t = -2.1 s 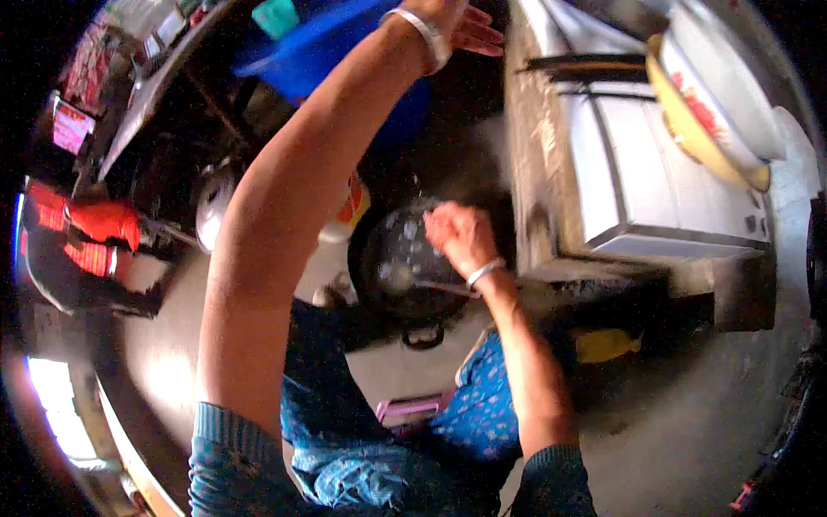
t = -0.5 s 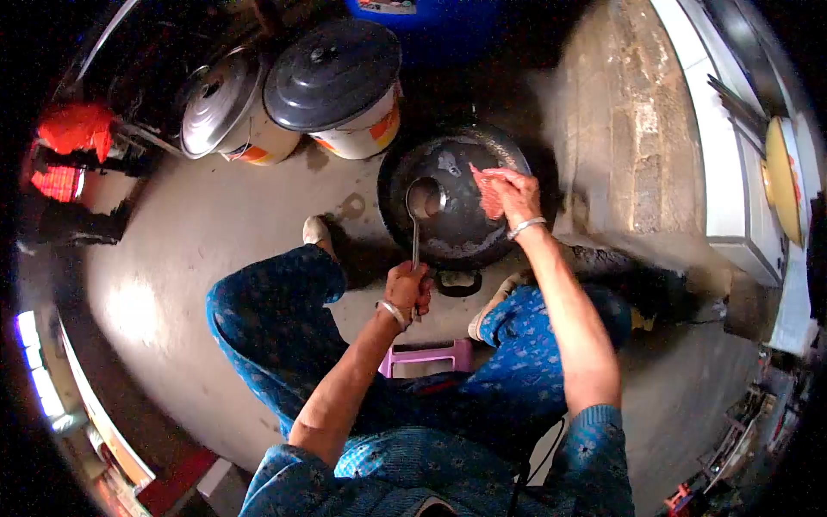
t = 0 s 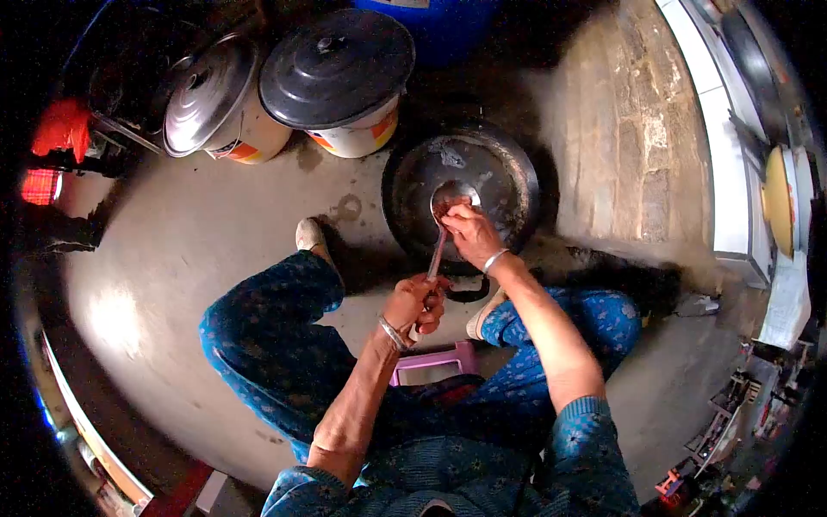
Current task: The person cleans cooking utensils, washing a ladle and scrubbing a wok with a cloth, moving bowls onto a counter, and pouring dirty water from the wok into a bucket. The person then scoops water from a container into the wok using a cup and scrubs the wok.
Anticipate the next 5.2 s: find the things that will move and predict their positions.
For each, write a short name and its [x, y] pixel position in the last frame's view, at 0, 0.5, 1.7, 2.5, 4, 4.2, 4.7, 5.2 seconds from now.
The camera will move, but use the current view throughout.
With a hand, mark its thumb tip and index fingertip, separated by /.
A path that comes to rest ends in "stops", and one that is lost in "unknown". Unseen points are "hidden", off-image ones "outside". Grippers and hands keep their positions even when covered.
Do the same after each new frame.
metal ladle: [442, 235] [454, 245] [460, 247] [433, 225] [455, 234] [458, 234] [429, 224] [439, 232]
reddish-pink dishcloth: [455, 208] [446, 199] [494, 214] [485, 199] [461, 192] [484, 178] [479, 194] [456, 197]
left hand: [435, 278]/[447, 289] [440, 287]/[452, 299] [441, 297]/[455, 305] [431, 251]/[442, 255] [440, 292]/[430, 291] [441, 291]/[432, 290] [416, 278]/[410, 272] [426, 267]/[419, 265]
right hand: [456, 230]/[447, 223] [466, 211]/[456, 207] [507, 200]/[503, 206] [477, 197]/[480, 198] [460, 198]/[458, 192] [488, 177]/[476, 182] [481, 190]/[477, 194] [456, 200]/[455, 201]

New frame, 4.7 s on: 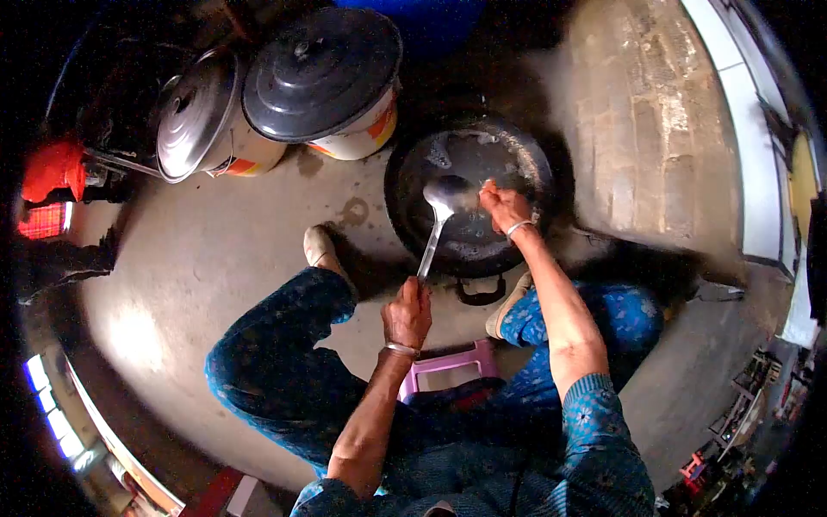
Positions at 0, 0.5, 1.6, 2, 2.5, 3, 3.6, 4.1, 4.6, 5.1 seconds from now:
metal ladle: [437, 229] [449, 232] [452, 230] [444, 246] [442, 235] [449, 230] [466, 240] [448, 234] [467, 257] [485, 259]
reddish-pink dishcloth: [488, 191] [464, 198] [493, 212] [452, 233] [488, 198] [455, 201] [494, 193] [505, 219] [467, 228] [527, 196]
left hand: [426, 289]/[419, 284] [438, 273]/[431, 272] [441, 281]/[433, 278] [441, 281]/[432, 278] [435, 282]/[426, 279] [443, 266]/[434, 267] [440, 299]/[431, 285] [440, 296]/[429, 281] [459, 310]/[460, 313] [457, 321]/[473, 321]
right hand: [490, 188]/[487, 191] [464, 202]/[463, 202] [488, 205]/[497, 203] [469, 238]/[457, 234] [496, 197]/[487, 195] [462, 205]/[457, 198] [482, 166]/[474, 178] [517, 186]/[508, 205] [479, 211]/[465, 191] [519, 199]/[520, 202]

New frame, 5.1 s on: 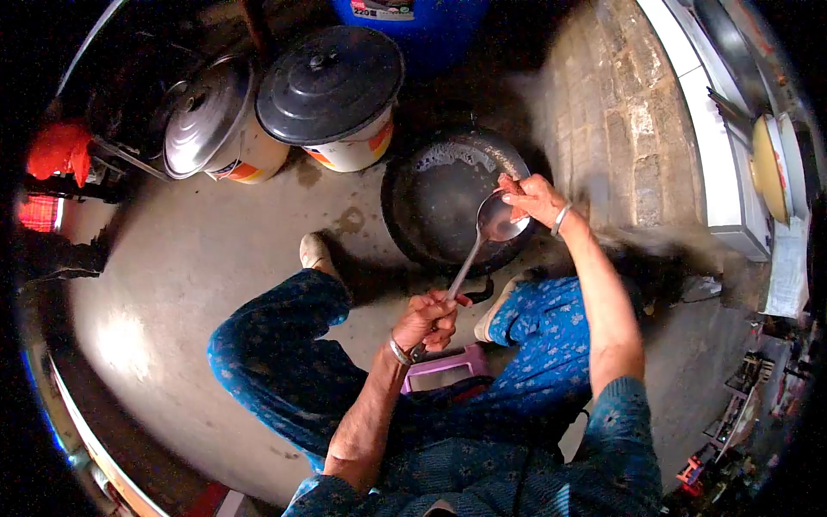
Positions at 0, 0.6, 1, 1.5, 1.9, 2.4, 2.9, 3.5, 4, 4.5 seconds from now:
metal ladle: [477, 246] [463, 234] [472, 241] [469, 240] [466, 229] [425, 235] [453, 218] [542, 125] hidden [766, 83]
reddish-pink dishcloth: [512, 194] [478, 222] [486, 198] [502, 192] [475, 224] [544, 163] [555, 151] [539, 193] [548, 207] [570, 194]
left hand: [453, 302]/[467, 303] [446, 289]/[466, 283] [454, 298]/[464, 295] [449, 294]/[460, 291] [456, 284]/[474, 276] [439, 266]/[443, 268] [463, 262]/[460, 264] [523, 265]/[517, 226] unknown
right hand: [505, 196]/[506, 200] [486, 202]/[485, 202] [486, 199]/[474, 200] [497, 195]/[492, 189] [476, 208]/[474, 208] [539, 163]/[540, 167] [554, 152]/[544, 154] [556, 192]/[543, 190] [564, 209]/[557, 205] [582, 195]/[577, 193]

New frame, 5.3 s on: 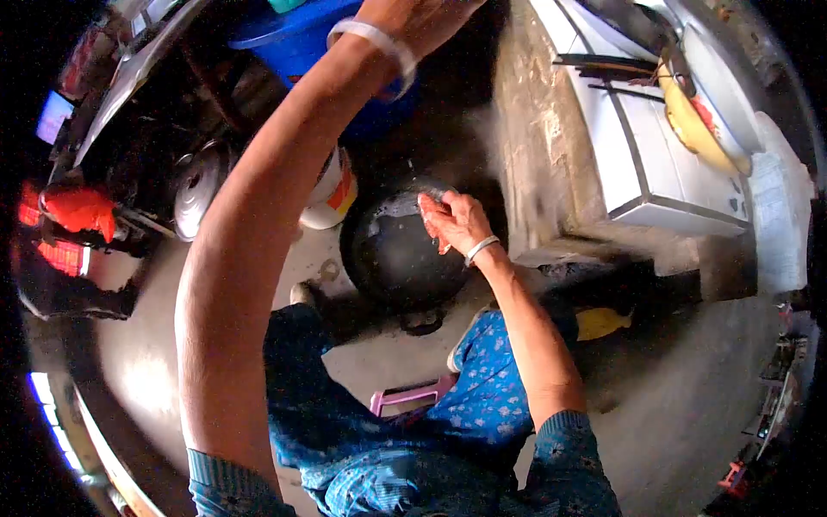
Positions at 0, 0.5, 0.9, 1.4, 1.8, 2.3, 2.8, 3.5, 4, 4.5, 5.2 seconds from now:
reddish-pink dishcloth: [433, 217] [437, 241] [436, 225] [430, 194] [355, 227] [400, 287] [400, 190] [457, 251] [404, 280] [404, 248] [454, 252]
left hand: [458, 8]/outside [326, 224]/[328, 227] [327, 270]/[327, 272] [316, 261]/[316, 258] [330, 280]/[329, 277] [394, 314]/[402, 317] [398, 306]/[405, 311] stops
right hand: [425, 202]/[435, 221] [436, 237]/[441, 233] [436, 221]/[438, 225] [437, 186]/[434, 190] [358, 229]/[357, 225] [404, 287]/[397, 285] [409, 198]/[405, 197] [463, 258]/[457, 249] [407, 272]/[408, 271] [407, 239]/[407, 237] [462, 262]/[450, 254]

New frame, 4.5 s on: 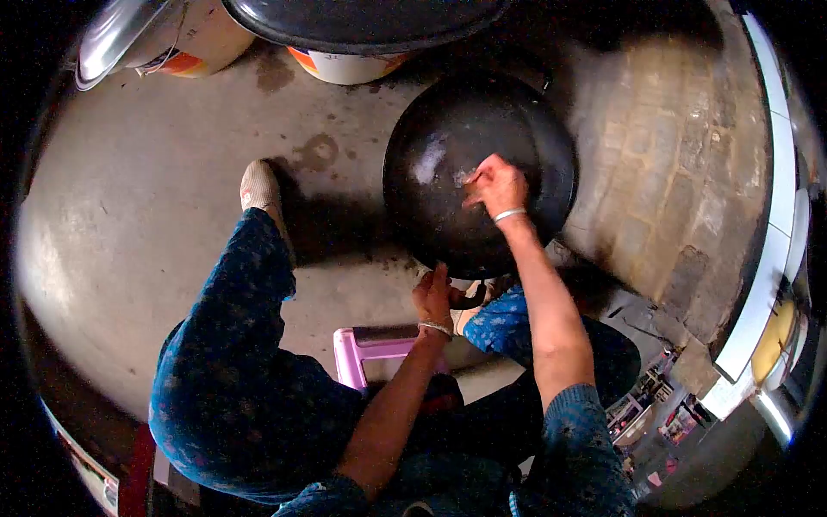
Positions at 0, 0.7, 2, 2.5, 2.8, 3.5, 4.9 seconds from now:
reddish-pink dishcloth: [474, 185] [535, 226] [397, 198] [525, 118] [500, 100] [444, 188] [550, 163]
right hand: [484, 175]/[486, 173] [541, 245]/[528, 224] [404, 207]/[404, 199] [537, 115]/[542, 120] [489, 100]/[498, 96] [456, 189]/[452, 190] [553, 190]/[542, 165]

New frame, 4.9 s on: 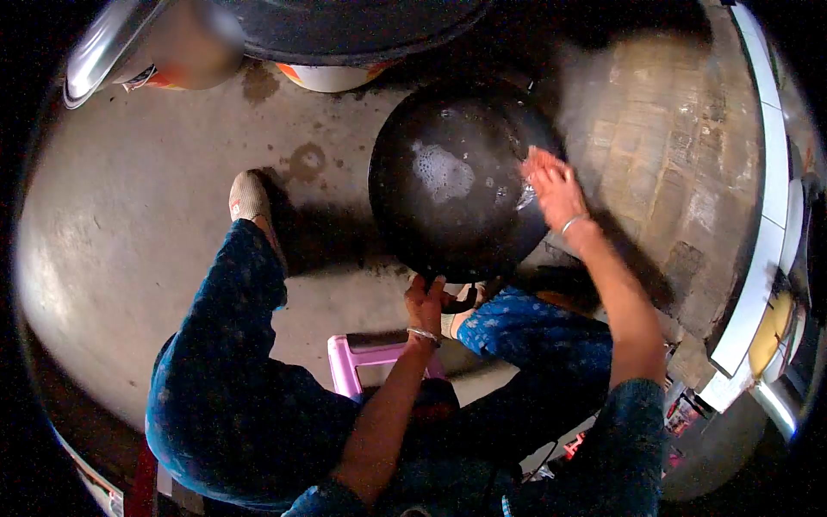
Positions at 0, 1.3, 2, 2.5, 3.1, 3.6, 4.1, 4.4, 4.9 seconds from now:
reddish-pink dishcloth: [538, 164] [455, 101] [430, 78] [374, 225] [486, 206] [481, 92] [529, 202] [448, 250] [415, 133]
right hand: [541, 190]/[530, 166] [466, 84]/[466, 91] [421, 79]/[426, 81] [391, 233]/[383, 235] [495, 205]/[492, 204] [491, 100]/[483, 100] [537, 214]/[525, 196] [451, 257]/[445, 252] [409, 125]/[413, 139]

